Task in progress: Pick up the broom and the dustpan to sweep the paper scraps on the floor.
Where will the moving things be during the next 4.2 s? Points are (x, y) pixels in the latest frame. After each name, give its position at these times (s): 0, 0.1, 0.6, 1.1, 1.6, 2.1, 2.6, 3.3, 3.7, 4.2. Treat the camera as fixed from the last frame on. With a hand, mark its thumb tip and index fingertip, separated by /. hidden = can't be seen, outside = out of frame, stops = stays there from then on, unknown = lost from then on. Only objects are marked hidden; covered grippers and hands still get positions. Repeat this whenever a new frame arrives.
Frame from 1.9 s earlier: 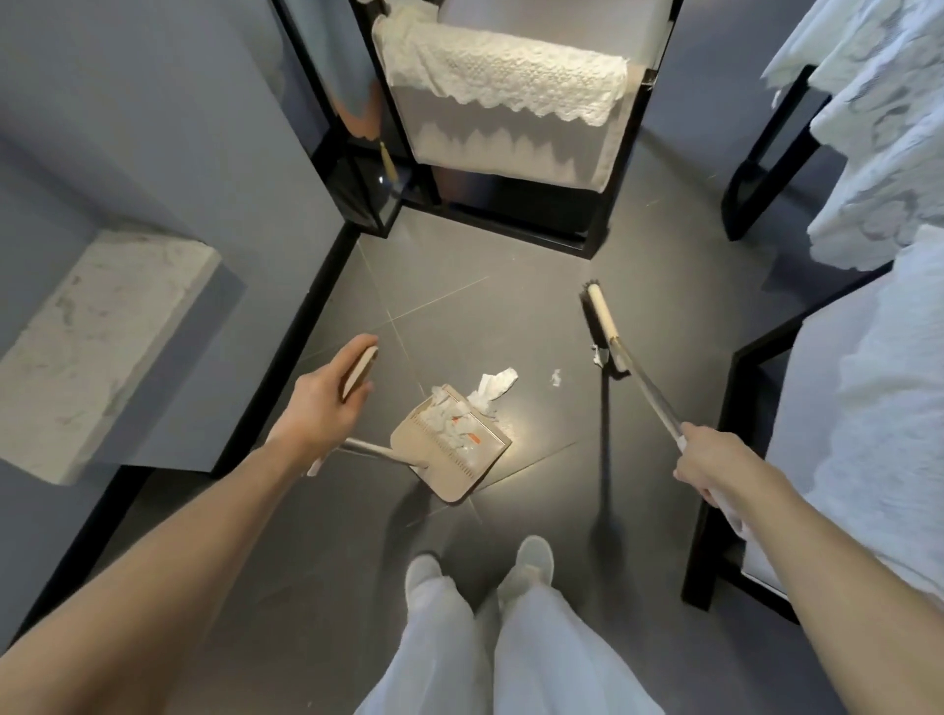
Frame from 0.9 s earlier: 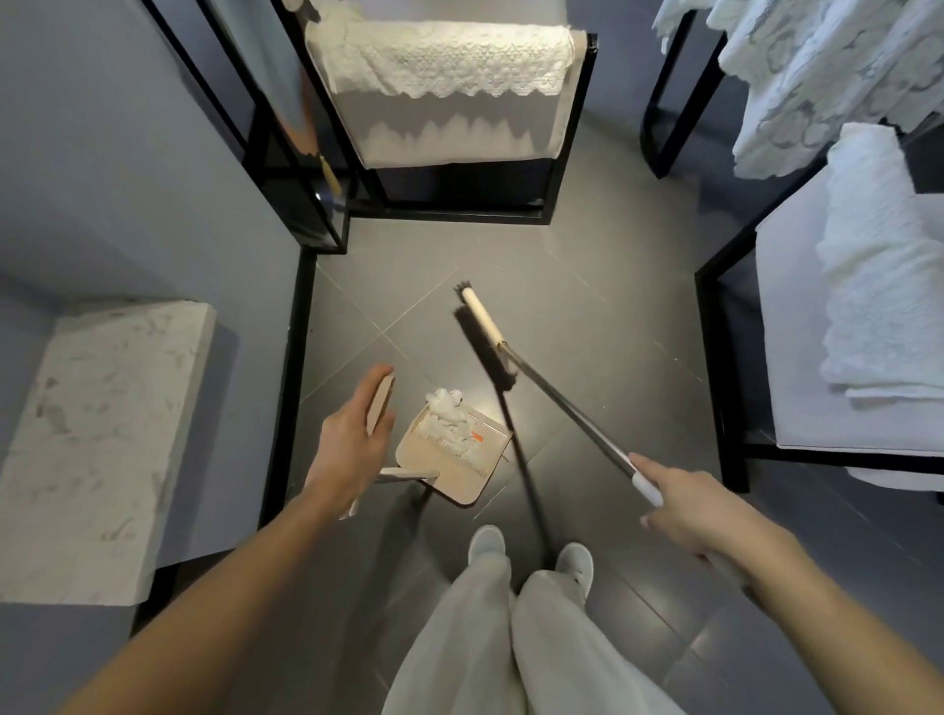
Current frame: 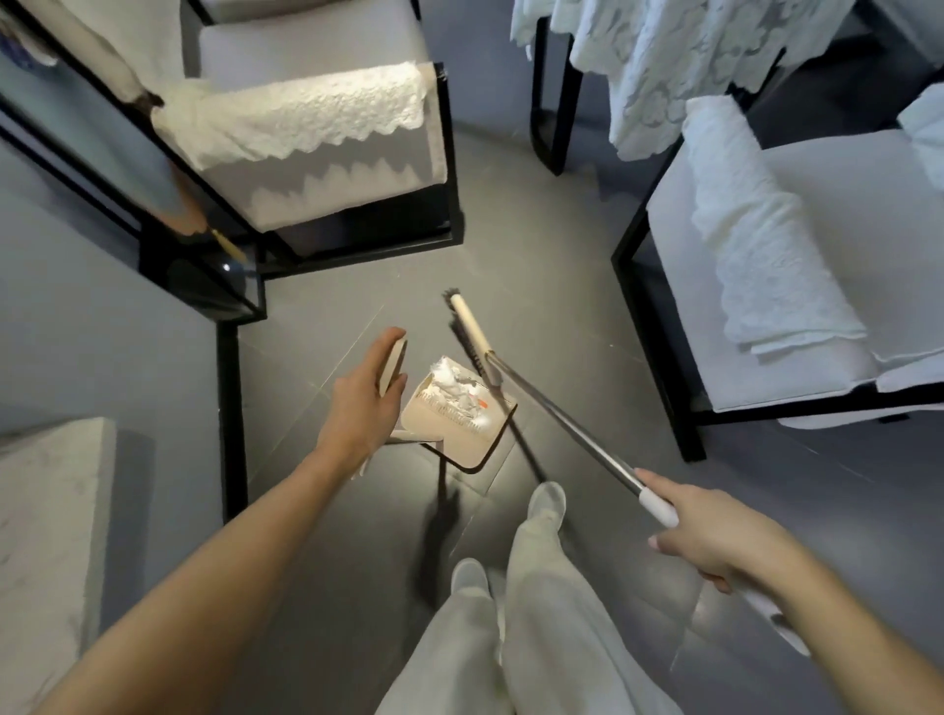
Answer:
long-handled broom: (558, 414) (598, 384) (665, 349) (566, 416) (664, 646) outside hidden hidden hidden hidden
beige long-handled dustpan: (454, 420) (492, 394) (571, 358) (527, 371) (629, 536) outside hidden hidden hidden hidden
bunch of white paper scraps: (453, 388) (484, 369) (547, 352) (583, 409) (633, 487) outside hidden hidden hidden hidden
left hand: (402, 374)/(402, 327) (435, 345)/(435, 299) (535, 309)/(546, 273) (529, 312)/(554, 278) (666, 471)/(722, 460) outside unknown
right hand: (652, 532)/(630, 460) (680, 493)/(662, 425) (715, 421)/(703, 382) (589, 522)/(597, 480) outside outside unknown

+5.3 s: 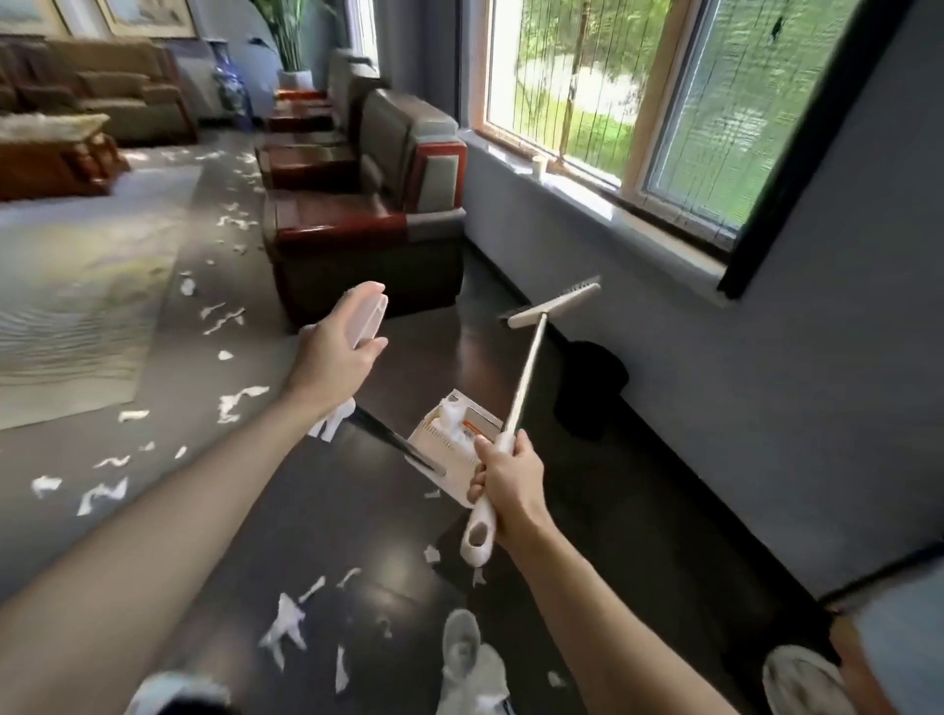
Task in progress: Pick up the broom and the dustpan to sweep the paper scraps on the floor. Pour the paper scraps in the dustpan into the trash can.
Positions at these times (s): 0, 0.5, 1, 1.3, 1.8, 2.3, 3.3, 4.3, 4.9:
long-handled broom: (521, 395) (479, 249) (414, 258) (423, 246) (471, 229) (483, 223) (486, 211) (485, 240) (480, 252)
beige long-handled dustpan: (450, 450) (412, 268) (358, 234) (386, 206) (453, 180) (488, 198) (503, 194) (508, 218) (502, 217)
bunch of white paper scraps: (453, 419) (410, 250) (361, 221) (391, 194) (463, 168) (474, 182) (496, 209) hidden hidden
left hand: (385, 336)/(380, 284) (367, 205)/(368, 173) (348, 176)/(354, 149) (389, 155)/(394, 130) (465, 148)/(481, 125) (508, 184)/(528, 174) (480, 229)/(513, 215) (449, 263)/(474, 265) (452, 247)/(477, 255)
right hand: (479, 436)/(485, 435) (439, 278)/(448, 277) (379, 277)/(403, 278) (393, 265)/(401, 263) (433, 236)/(457, 255) (446, 227)/(467, 246) (451, 214)/(474, 234) (454, 237)/(474, 261) (449, 248)/(467, 272)

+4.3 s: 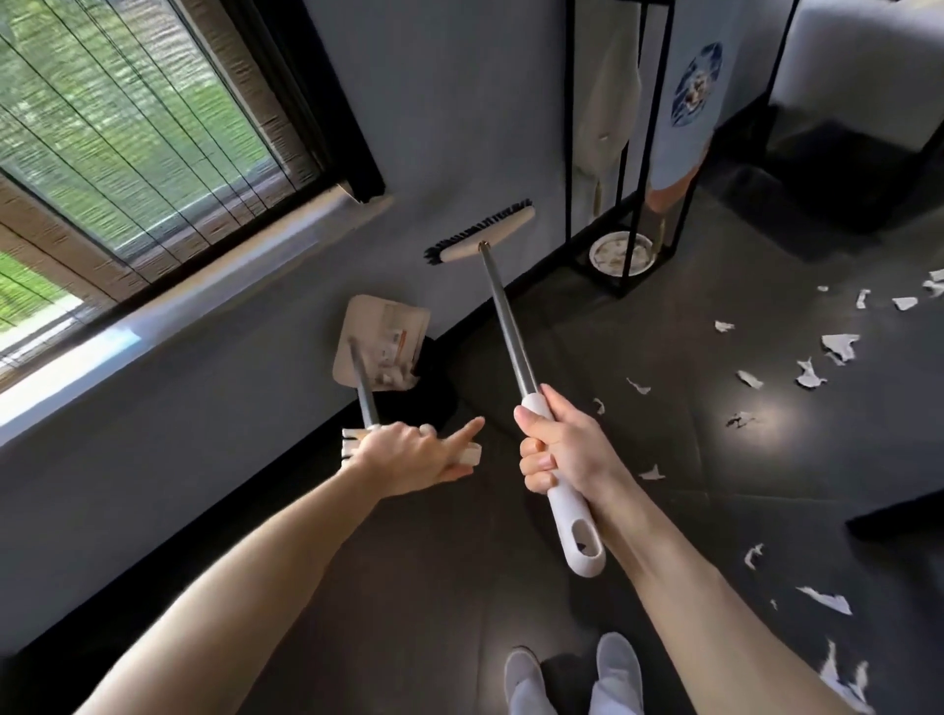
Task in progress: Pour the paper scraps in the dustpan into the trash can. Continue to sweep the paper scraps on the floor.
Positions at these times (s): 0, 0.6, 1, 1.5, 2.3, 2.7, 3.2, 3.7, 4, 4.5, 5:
long-handled broom: (515, 342) (524, 361) (530, 339) (715, 365) outside outside outside outside outside outside outside
beige long-handled dustpan: (378, 345) (378, 355) (303, 358) (606, 455) outside outside outside outside outside outside outside
left hand: (478, 467)/(492, 407) (449, 461)/(453, 411) (265, 166)/(194, 73) (552, 301)/(543, 232) outside outside outside outside outside outside outside
right hand: (509, 412)/(531, 379) (521, 427)/(542, 398) (526, 411)/(548, 377) (702, 439)/(722, 440) outside outside outside outside outside outside outside

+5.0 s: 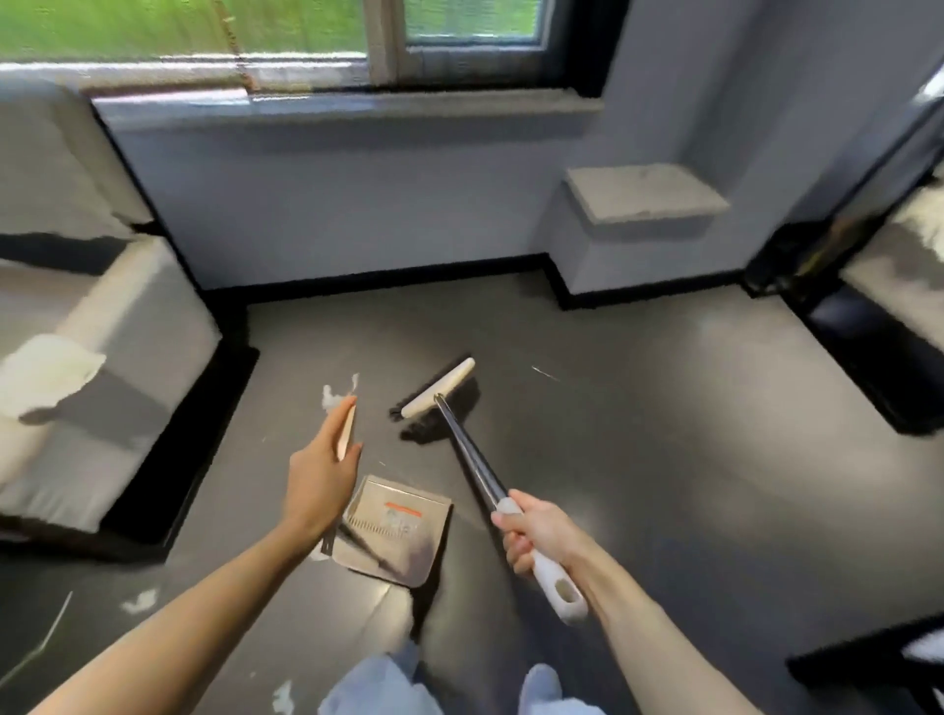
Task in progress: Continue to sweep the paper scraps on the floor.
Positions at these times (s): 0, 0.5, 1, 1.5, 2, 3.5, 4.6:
long-handled broom: (475, 457) (462, 392) (384, 294) (368, 289) (394, 327) (340, 569) outside
beige long-handled dustpan: (388, 531) (425, 469) (365, 370) (328, 316) (342, 349) (289, 705) outside
pile of white paper scraps: (336, 395) (336, 395) (336, 395) (336, 395) (337, 413) hidden outside
left hand: (362, 445)/(352, 392) (350, 428)/(322, 392) (311, 360)/(283, 337) (276, 327)/(255, 307) (287, 347)/(261, 327) outside outside
right hand: (494, 523)/(509, 489) (491, 428)/(489, 405) (414, 313)/(408, 302) (416, 298)/(398, 295) (451, 326)/(426, 325) (422, 559)/(391, 555) outside

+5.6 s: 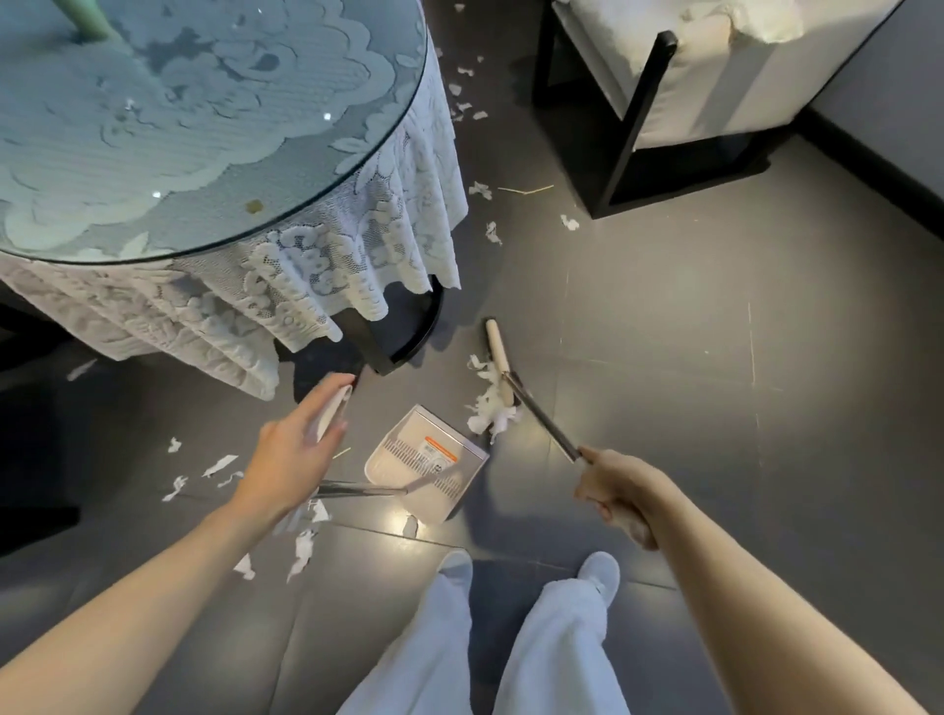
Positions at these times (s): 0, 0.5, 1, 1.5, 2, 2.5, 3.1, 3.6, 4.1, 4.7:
long-handled broom: (544, 420) (538, 495) (430, 608) (415, 605) (454, 506) (444, 504) (432, 635) (470, 679) (391, 700) (302, 675)
beige long-handled dustpan: (423, 464) (345, 584) outside outside (271, 705) (321, 613) (271, 673) outside outside outside
pile of white paper scraps: (490, 405) (438, 492) (362, 548) (372, 518) (372, 518) (386, 492) (349, 539) (352, 593) (344, 591) (241, 714)
left hand: (346, 417)/(355, 376) (233, 537)/(245, 487) outside/(126, 659) outside (187, 658)/(189, 605) (229, 572)/(227, 524) (206, 616)/(212, 563) (242, 660)/(259, 605) (199, 688)/(214, 629) outside
right hand: (588, 488)/(572, 454) (576, 584)/(571, 544) (468, 699)/(469, 669) (442, 702)/(453, 682) (484, 586)/(486, 573) (503, 582)/(487, 540) outside/(498, 672) outside outside outside/(365, 696)

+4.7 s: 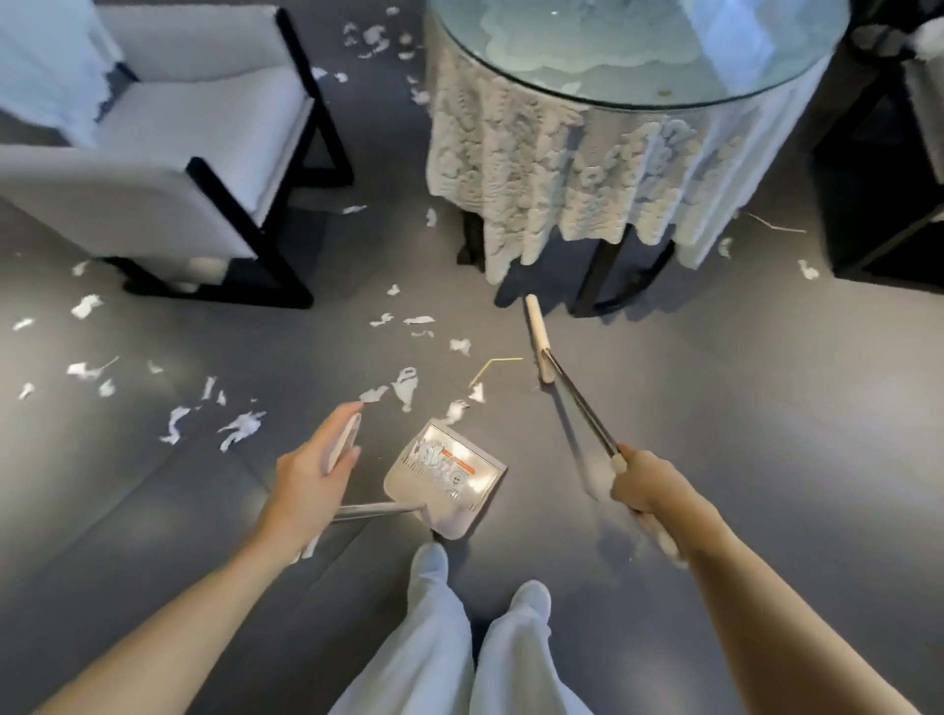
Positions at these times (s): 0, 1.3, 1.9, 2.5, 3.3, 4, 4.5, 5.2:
long-handled broom: (584, 408) (330, 428) (331, 347) (286, 367) (308, 243) (302, 277) (208, 344) (184, 455)
beige long-handled dustpan: (443, 479) (234, 407) (195, 414) (224, 368) (184, 308) (178, 282) (107, 344) outside
pile of white paper scraps: (434, 461) (320, 419) (291, 427) (313, 391) (281, 353) (279, 336) (256, 368) (157, 432)
left hand: (353, 449)/(361, 403) (212, 356)/(226, 322) (154, 378)/(161, 341) (180, 313)/(185, 278) (147, 267)/(150, 236) (156, 242)/(162, 212) (85, 306)/(94, 273) outside
right hand: (622, 484)/(616, 452) (342, 504)/(347, 488) (360, 408)/(368, 391) (323, 413)/(316, 409) (329, 290)/(333, 284) (335, 311)/(345, 301) (218, 418)/(244, 377) (179, 524)/(204, 508)

